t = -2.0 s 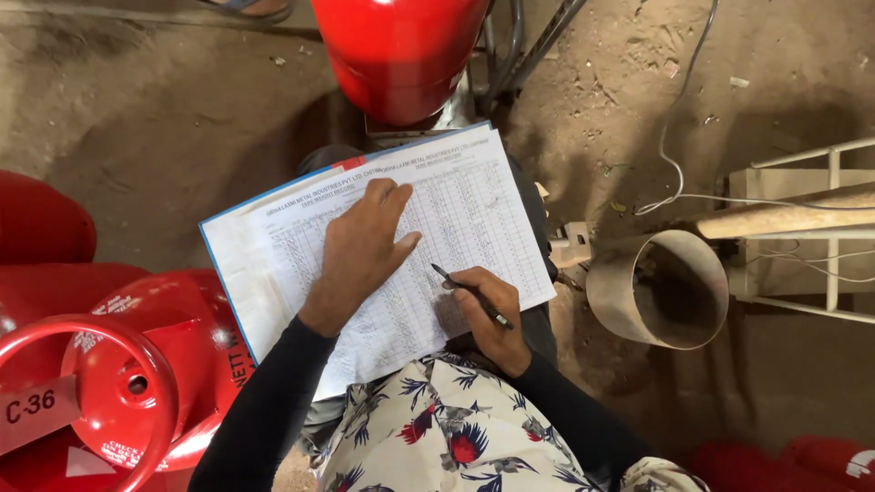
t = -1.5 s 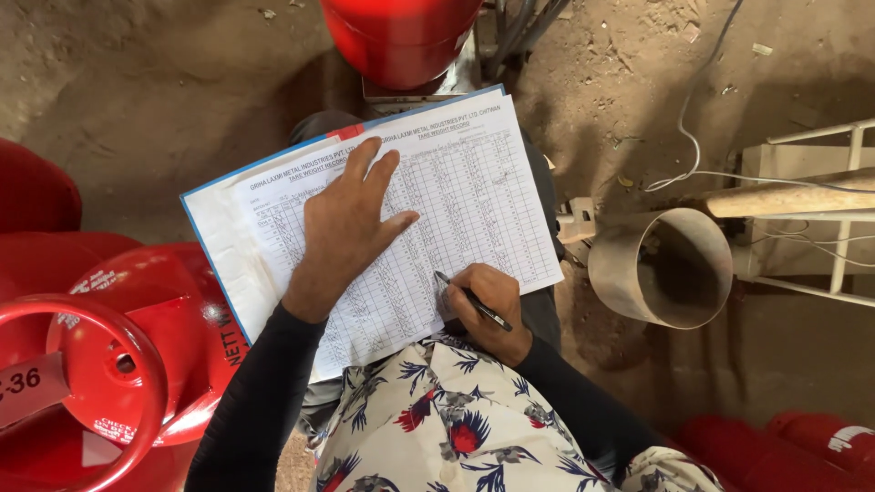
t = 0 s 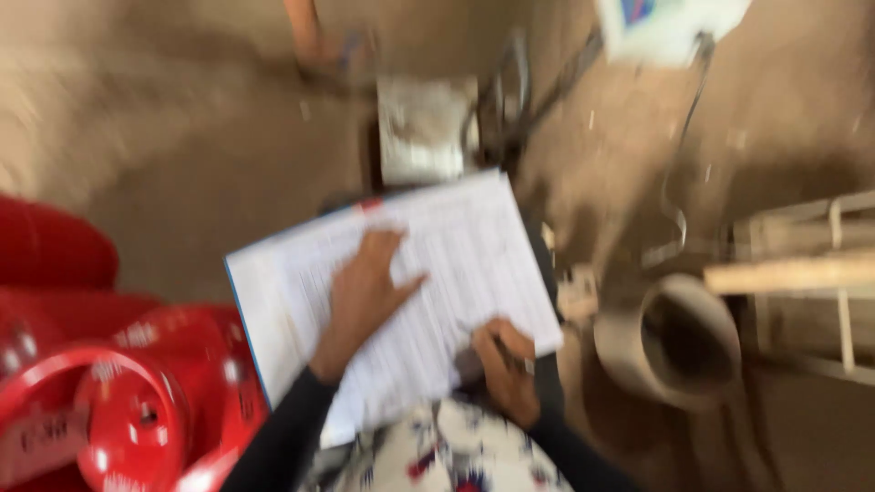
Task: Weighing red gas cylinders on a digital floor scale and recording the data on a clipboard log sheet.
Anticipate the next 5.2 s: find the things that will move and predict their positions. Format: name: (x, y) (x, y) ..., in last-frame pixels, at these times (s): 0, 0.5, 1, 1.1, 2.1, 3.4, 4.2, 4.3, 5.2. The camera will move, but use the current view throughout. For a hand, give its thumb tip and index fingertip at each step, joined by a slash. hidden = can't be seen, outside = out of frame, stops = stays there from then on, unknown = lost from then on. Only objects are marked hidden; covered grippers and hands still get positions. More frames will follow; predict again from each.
black pen: (500, 350) (428, 296) (426, 259) (430, 260) (433, 272) (439, 269) (440, 269) (441, 268) (454, 251)
left hand: (423, 277)/(402, 235) (440, 260)/(458, 251) (450, 254)/(448, 254) (453, 259)/(447, 255) (455, 272)/(450, 263) (461, 269)/(454, 262) (462, 270)/(452, 259) (461, 271)/(449, 259) (461, 263)/(453, 248)
right hand: (479, 343)/(475, 343) (440, 298)/(451, 264) (468, 232)/(467, 234) (467, 235)/(466, 236) (468, 236)/(467, 236) (470, 233)/(468, 234) (472, 231)/(470, 226) (473, 229)/(471, 224) (493, 190)/(499, 184)

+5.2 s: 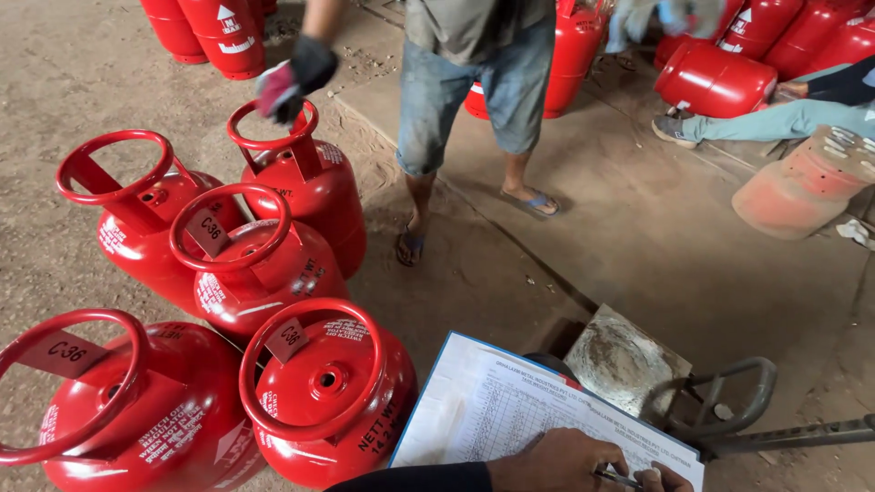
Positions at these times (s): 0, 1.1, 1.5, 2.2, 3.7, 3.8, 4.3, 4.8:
black pen: (618, 477) (604, 474) (595, 398) (756, 305) (559, 436) (552, 443) (550, 459) (569, 459)
white chalk piece: hidden (635, 472) (627, 474) (636, 487) (641, 477) (656, 478) (776, 364) (758, 344)
red gas cylinder: (308, 198) (308, 198) (308, 198) (696, 341) (680, 333) stops
left hand: outside/(618, 474) (627, 490)/(618, 475) (624, 395)/(627, 391) (770, 311)/(765, 290) (586, 444)/(578, 452) (576, 451)/(573, 453) (575, 471)/(570, 466) (591, 473)/(586, 468)
right hand: (652, 464)/(661, 464) (640, 471)/(638, 464) (637, 471)/(634, 468) (638, 480)/(629, 479) (648, 482)/(650, 461) (669, 484)/(677, 464) (773, 366)/(774, 364) (750, 351)/(752, 346)

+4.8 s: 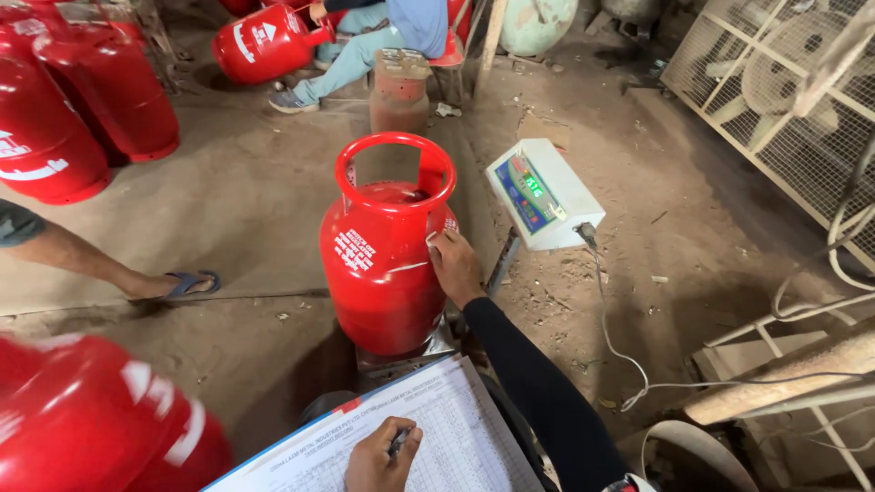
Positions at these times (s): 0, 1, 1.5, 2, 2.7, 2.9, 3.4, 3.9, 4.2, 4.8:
black pen: (398, 440) (496, 444) outside outside outside outside outside (437, 451) (404, 421) (416, 440)
white chalk piece: (432, 238) (385, 445) (373, 438) (375, 446) (376, 444) (375, 445) (377, 438) (403, 427) (417, 421) (443, 410)
left hand: (417, 432)/(413, 430) (376, 416)/(397, 414) (399, 419)/(400, 419) (405, 425)/(403, 426) (408, 425)/(405, 425) (406, 428)/(405, 426) (404, 423)/(401, 421) (443, 434)/(454, 429) (418, 413)/(433, 405) (439, 430)/(436, 429)
right hand: (432, 246)/(430, 242) (490, 447)/(496, 443) outside outside outside outside outside (443, 480)/(444, 440) (449, 431)/(448, 424) (443, 404)/(443, 409)

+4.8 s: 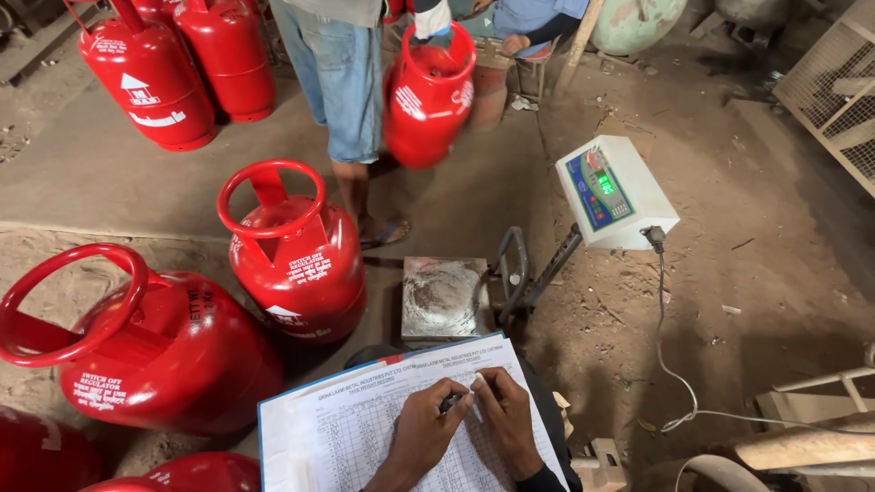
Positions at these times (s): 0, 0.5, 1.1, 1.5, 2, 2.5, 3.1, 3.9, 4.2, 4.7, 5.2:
black pen: (447, 403) (449, 401) (461, 393) (462, 390) (464, 396) (449, 394) (387, 211) (436, 183) (417, 182) (408, 393) (418, 416)
white chalk piece: (476, 384) hidden hidden hidden hidden (483, 376) hidden hidden hidden hidden (496, 266)
red gas cylinder: (298, 267) (298, 267) (298, 267) (298, 267) (298, 267) (298, 267) (424, 242) (459, 253) (445, 241) stops
left hand: (470, 398)/(467, 398) (470, 399)/(466, 394) (468, 396)/(469, 383) (465, 395)/(466, 381) (480, 403)/(471, 394) (476, 392)/(469, 395) (405, 200)/(395, 195) (451, 185)/(437, 176) (436, 179)/(424, 154) (428, 383)/(443, 392) (439, 404)/(442, 409)
right hand: (477, 378)/(476, 383) (478, 380)/(474, 379) (483, 347)/(486, 342) (488, 345)/(491, 341) (493, 355)/(498, 350) (483, 374)/(479, 375) (476, 379)/(474, 381) (478, 386)/(476, 382) (477, 382)/(473, 371) (495, 382)/(490, 369) (499, 270)/(498, 266)

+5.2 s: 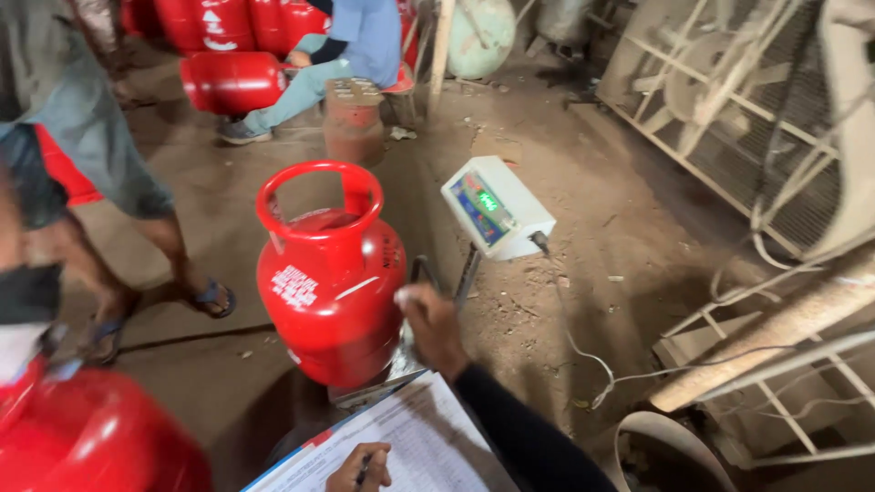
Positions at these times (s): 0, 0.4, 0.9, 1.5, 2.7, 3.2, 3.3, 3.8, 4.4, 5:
black pen: (362, 470) (362, 472) (364, 466) (359, 469) outside outside outside outside (529, 477) (360, 444)
white chalk piece: (401, 295) (381, 249) (389, 260) hidden (340, 467) (339, 467) (340, 470) (341, 467) (374, 478) (396, 447)
left hand: (381, 449)/(386, 453) (381, 447)/(389, 451) (383, 442)/(390, 447) (333, 450)/(370, 434) (364, 442)/(365, 443) (365, 444)/(366, 442) (366, 444)/(366, 442) (366, 443)/(367, 441) (361, 451)/(375, 441) (376, 432)/(391, 419)
right hand: (403, 299)/(402, 295) (380, 250)/(380, 247) (387, 261)/(388, 262) outside/(351, 479) outside outside outside outside (504, 465)/(501, 466) (409, 437)/(410, 425)

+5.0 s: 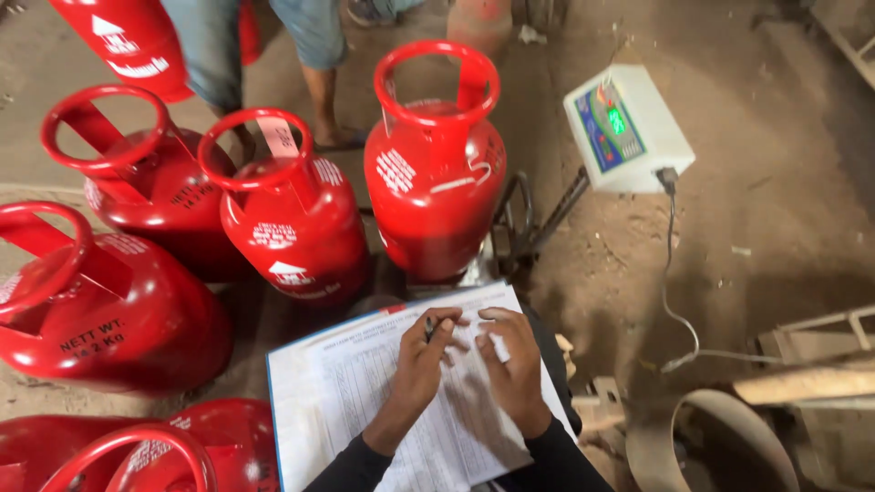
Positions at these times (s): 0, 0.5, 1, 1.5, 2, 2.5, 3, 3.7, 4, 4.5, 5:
black pen: (429, 328) (444, 338) (445, 343) (447, 342) (447, 343) (446, 342) (444, 343) (445, 342) (444, 339) (401, 315) hidden
white chalk piece: (461, 342) (478, 329) stops
red gas cylinder: (294, 225) (294, 225) (294, 225) (294, 225) (294, 225) (294, 225) (294, 225) (294, 225) (294, 225) (294, 225) (431, 199)
left hand: (446, 322)/(462, 316) (465, 336)/(466, 337) (470, 341)/(467, 343) (470, 339)/(467, 340) (472, 339)/(467, 339) (470, 338)/(467, 338) (468, 340)/(465, 339) (466, 340)/(464, 337) (465, 336)/(465, 340) (422, 297)/(433, 304) (394, 151)/(379, 120)

